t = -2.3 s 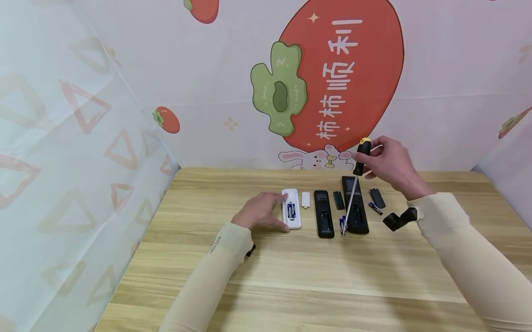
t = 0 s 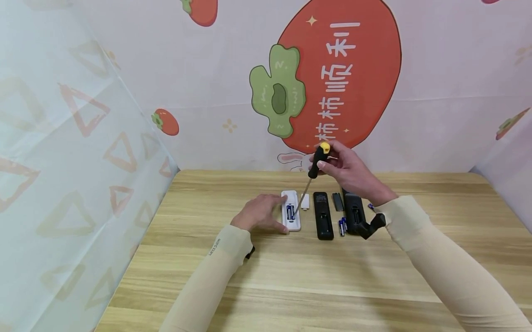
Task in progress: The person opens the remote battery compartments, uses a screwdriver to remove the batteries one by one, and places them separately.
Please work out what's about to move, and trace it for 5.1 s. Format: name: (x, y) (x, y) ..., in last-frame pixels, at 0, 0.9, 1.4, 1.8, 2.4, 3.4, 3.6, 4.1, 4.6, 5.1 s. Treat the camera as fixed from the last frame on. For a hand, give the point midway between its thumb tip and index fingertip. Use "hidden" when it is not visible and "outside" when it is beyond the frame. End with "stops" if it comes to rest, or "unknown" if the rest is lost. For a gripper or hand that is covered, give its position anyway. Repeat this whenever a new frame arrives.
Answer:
black and yellow screwdriver: (311, 180) (309, 182) (308, 183) (307, 184) (308, 184) (303, 189) (305, 189) (307, 185) (307, 183) (305, 180)
right hand: (314, 157) (305, 165) (303, 170) (302, 175) (300, 179) (296, 187) (296, 186) (299, 181) (300, 176) (298, 173)

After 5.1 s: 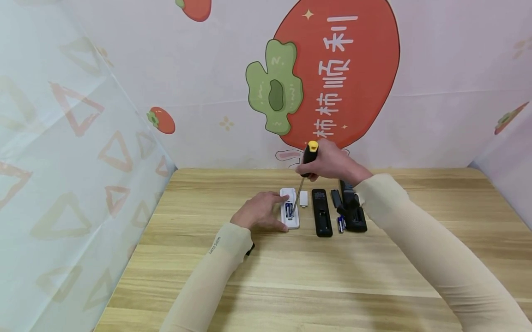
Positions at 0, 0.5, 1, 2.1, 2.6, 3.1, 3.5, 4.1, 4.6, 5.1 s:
black and yellow screwdriver: (303, 178) (300, 175) (300, 172) (296, 183) (295, 189) (296, 192) (299, 189) (301, 187) (302, 183) (300, 181)
blue and silver battery: (291, 210) (291, 210) (291, 210) (291, 210) (291, 209) (307, 204) stops
right hand: (296, 170) (293, 167) (293, 165) (288, 184) (286, 194) (288, 199) (290, 191) (293, 187) (294, 182) (293, 179)

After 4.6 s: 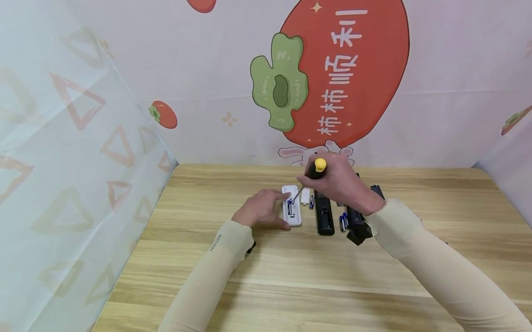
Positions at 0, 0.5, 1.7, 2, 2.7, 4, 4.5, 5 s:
black and yellow screwdriver: (307, 181) (305, 179) (301, 186) (299, 188) (299, 189) (308, 186) (306, 179) (300, 187)
right hand: (299, 180) (297, 177) (291, 190) (289, 194) (289, 195) (299, 191) (299, 181) (292, 191)

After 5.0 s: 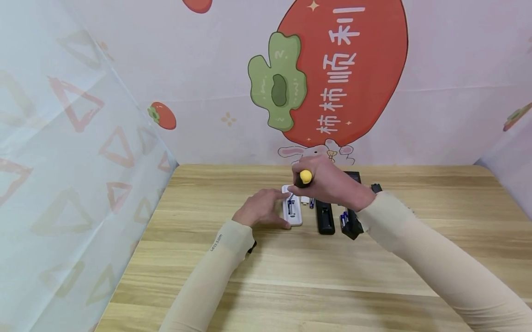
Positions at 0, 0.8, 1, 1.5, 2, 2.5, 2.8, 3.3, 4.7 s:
black and yellow screwdriver: (298, 186) (300, 185) (299, 183) (304, 175) (307, 174) (310, 171) (312, 170) (317, 169) (329, 178)
right hand: (291, 191) (292, 191) (291, 187) (296, 173) (300, 169) (304, 164) (306, 163) (311, 162) (323, 168)

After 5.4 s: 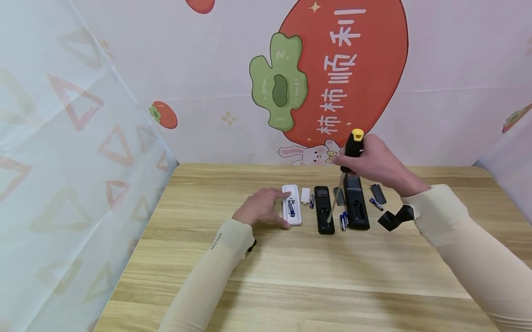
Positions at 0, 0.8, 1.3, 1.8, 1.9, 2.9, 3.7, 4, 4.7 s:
black and yellow screwdriver: (344, 174) (390, 194) (409, 206) (414, 211) (414, 211) (414, 216) (413, 221) stops
right hand: (335, 160) (377, 176) (393, 187) (400, 193) (400, 193) (399, 198) (398, 201) (399, 200) (392, 193)

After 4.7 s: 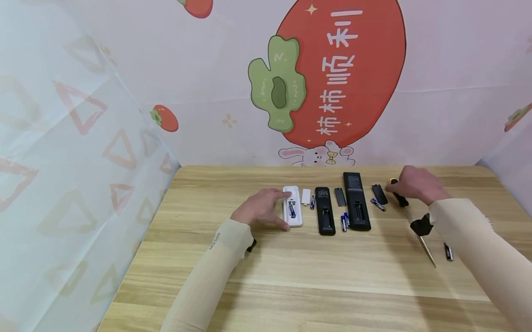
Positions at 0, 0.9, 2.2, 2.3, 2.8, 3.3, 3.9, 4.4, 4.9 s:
blue and silver battery: (292, 209) (292, 209) (291, 210) (290, 210) (289, 210) (293, 211) (300, 213) (301, 215) (313, 214)
left hand: (286, 211) (285, 186) (290, 190) (290, 190) (287, 188) (287, 188) (287, 189) (286, 186) (286, 182)
right hand: (392, 193) (378, 195) (376, 196) (376, 196) (375, 196) (375, 197) (376, 198) stops

